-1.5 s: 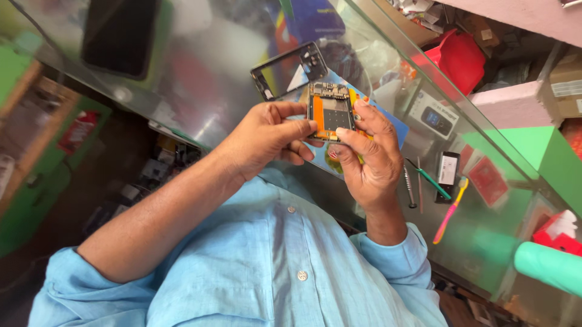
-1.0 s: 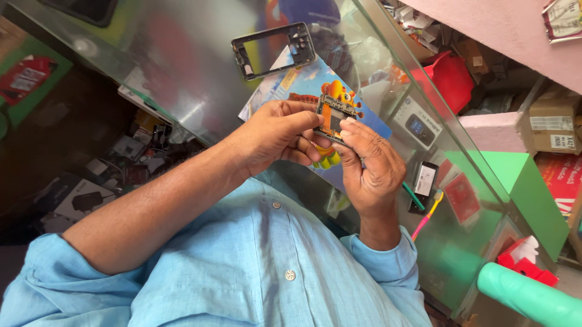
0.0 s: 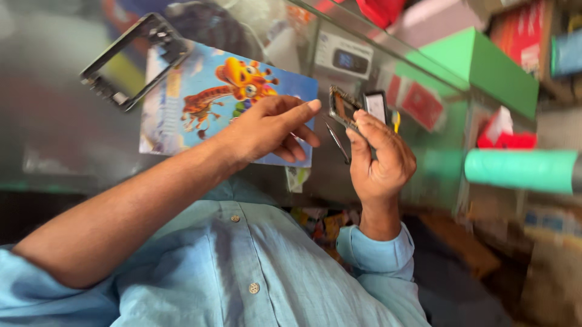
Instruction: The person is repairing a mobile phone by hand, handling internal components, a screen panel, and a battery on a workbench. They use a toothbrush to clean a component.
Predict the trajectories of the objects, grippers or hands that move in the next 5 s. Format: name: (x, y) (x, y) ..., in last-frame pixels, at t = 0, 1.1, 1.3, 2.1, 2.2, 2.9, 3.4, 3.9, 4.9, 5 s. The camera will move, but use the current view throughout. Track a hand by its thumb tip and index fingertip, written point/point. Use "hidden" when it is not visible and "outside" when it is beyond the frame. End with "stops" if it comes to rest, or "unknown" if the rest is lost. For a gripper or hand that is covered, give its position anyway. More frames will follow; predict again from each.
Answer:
opened phone body with exposed circuit board: (346, 109) (361, 133) (351, 138) (343, 128) (339, 115) (334, 98) (334, 101) (335, 76) hidden hidden
left hand: (314, 105)/(313, 116) (338, 154)/(365, 128) (330, 156)/(362, 135) (322, 145)/(350, 134) (316, 137)/(345, 124) (313, 118)/(342, 105) (314, 117)/(341, 106) (324, 81)/(338, 75) (176, 126)/(193, 86) (169, 124)/(181, 82)
right hand: (352, 126)/(362, 120) (359, 150)/(370, 147) (348, 153)/(360, 149) (340, 155)/(372, 134) (364, 155)/(397, 135) (348, 162)/(355, 157) (335, 163)/(340, 167) (302, 206)/(306, 206) (149, 205)/(137, 192) (143, 211)/(130, 197)

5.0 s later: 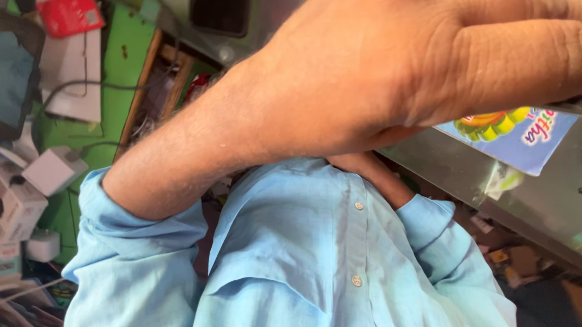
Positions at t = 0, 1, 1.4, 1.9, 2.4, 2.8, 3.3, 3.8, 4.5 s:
opened phone body with exposed circuit board: hidden (400, 27) (445, 24) outside outside outside outside outside outside
left hand: (385, 86)/(420, 50) (370, 107)/(415, 30) (376, 79)/(442, 26) outside outside outside outside outside outside
right hand: (314, 151)/(311, 136) (251, 113)/(252, 82) (265, 128)/(269, 88) (474, 260)/(535, 224) outside outside (397, 136)/(425, 87) (458, 126)/(505, 79) (486, 99)/(544, 72)

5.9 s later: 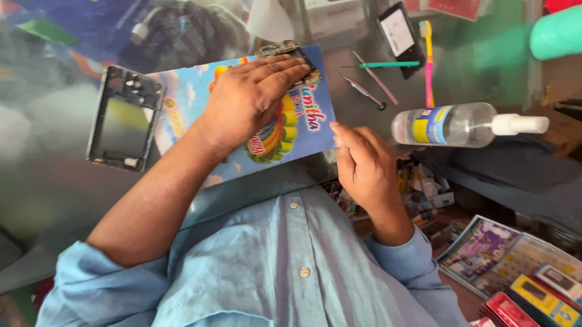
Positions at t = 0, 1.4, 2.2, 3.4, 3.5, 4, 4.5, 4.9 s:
opened phone body with exposed circuit board: (291, 64) (289, 59) (292, 58) (294, 84) (290, 81) (275, 76) stops
clear spray bottle: (459, 125) (459, 130) (434, 128) (343, 149) (328, 139) (301, 136) (293, 139) (293, 142)
small clear bottle cap: (534, 124) (525, 131) hidden (444, 115) stops
left hand: (281, 98)/(302, 65) (275, 90)/(299, 65) (278, 88)/(302, 65) (282, 112)/(295, 76) (280, 112)/(294, 77) stops
right hand: (345, 145)/(340, 130) (529, 135)/(515, 121) (436, 119)/(459, 111) (325, 162)/(372, 97) (310, 153)/(338, 94) (297, 141)/(304, 93) (297, 142)/(301, 91) (299, 141)/(306, 91)

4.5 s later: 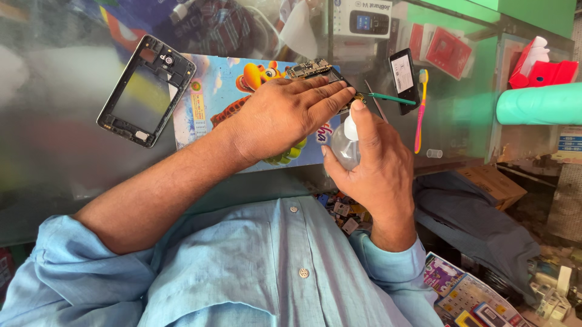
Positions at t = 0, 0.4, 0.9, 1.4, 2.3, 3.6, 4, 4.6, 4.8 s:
opened phone body with exposed circuit board: (327, 84) (326, 84) (331, 81) (337, 78) (326, 76) (290, 91) (288, 87) (323, 93) (322, 86)
clear spray bottle: (346, 143) (348, 145) (394, 154) (499, 120) (492, 123) stops
yellow and pink toothbrush: (421, 111) (421, 111) (421, 111) (421, 111) (408, 118) (333, 140) (336, 131) (355, 160) (355, 155)
left hand: (320, 120)/(348, 87) (320, 118)/(347, 88) (314, 119)/(350, 85) (317, 109)/(350, 80) (307, 110)/(344, 79) (294, 115)/(314, 88) (296, 116)/(317, 85) (317, 124)/(340, 94) (312, 124)/(340, 93)
right hand: (327, 147)/(358, 102) (329, 147)/(362, 103) (376, 149)/(449, 114) (499, 111)/(572, 128) (400, 148)/(415, 131) (311, 156)/(314, 135) (338, 150)/(338, 129) (362, 182)/(365, 159) (359, 174)/(364, 153)

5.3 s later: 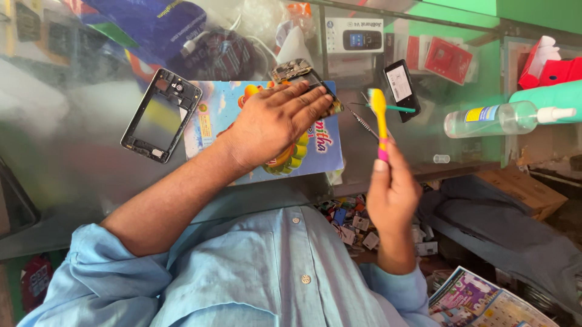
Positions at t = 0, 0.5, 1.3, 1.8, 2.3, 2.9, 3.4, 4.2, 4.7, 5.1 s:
opened phone body with exposed circuit board: (307, 87) (314, 89) (324, 89) (338, 111) (336, 115) (319, 129) (313, 128) (298, 133) (299, 145) (304, 145)
black phone housing frame: (161, 115) (161, 115) (161, 115) (161, 115) (161, 115) (142, 103) (180, 136) (241, 105) stops
yellow and pink toothbrush: (382, 140) (369, 163) (357, 126) stops
left hand: (304, 124)/(327, 94) (305, 131)/(332, 101) (313, 125)/(340, 104) (335, 150)/(357, 133) (330, 153)/(346, 134) (161, 132)/(131, 108) (166, 156)/(180, 146) (269, 145)/(272, 128) (290, 156)/(297, 145) (294, 158)/(297, 156)
right hand: (373, 165)/(381, 143) (371, 174)/(376, 153) (366, 137)/(374, 129) (352, 151)/(334, 136) (348, 151)/(339, 149) (336, 157)/(325, 155) (328, 158)/(317, 154) (316, 160)/(303, 158) (309, 157)/(323, 138) (329, 143)/(331, 147)

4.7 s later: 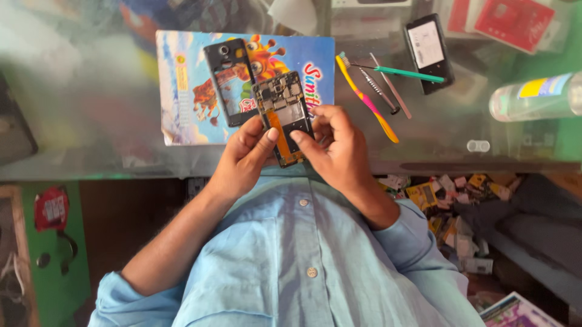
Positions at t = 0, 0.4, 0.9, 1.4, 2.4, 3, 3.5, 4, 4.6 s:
opened phone body with exposed circuit board: (286, 119) (293, 120) (283, 114) (281, 85) (291, 82) (292, 82) (296, 87) stops
phone battery with white label: (426, 44) (426, 44) (426, 44) (459, 50) (427, 153) (396, 194) (376, 221) (375, 254) (374, 176)
left hand: (273, 131)/(286, 119) (282, 134)/(288, 133) (269, 122)/(278, 121) (266, 97)/(278, 96) (277, 92)/(288, 92) (276, 92)/(290, 89) (280, 96)/(295, 94) (277, 96)/(293, 99) (282, 98)/(300, 95)
right hand: (296, 134)/(315, 113) (320, 119)/(325, 123) (429, 101)/(432, 97) (453, 63)/(475, 59) (430, 154)/(449, 154) outside (384, 236)/(377, 218) (380, 241)/(367, 227) (394, 167)/(387, 138)

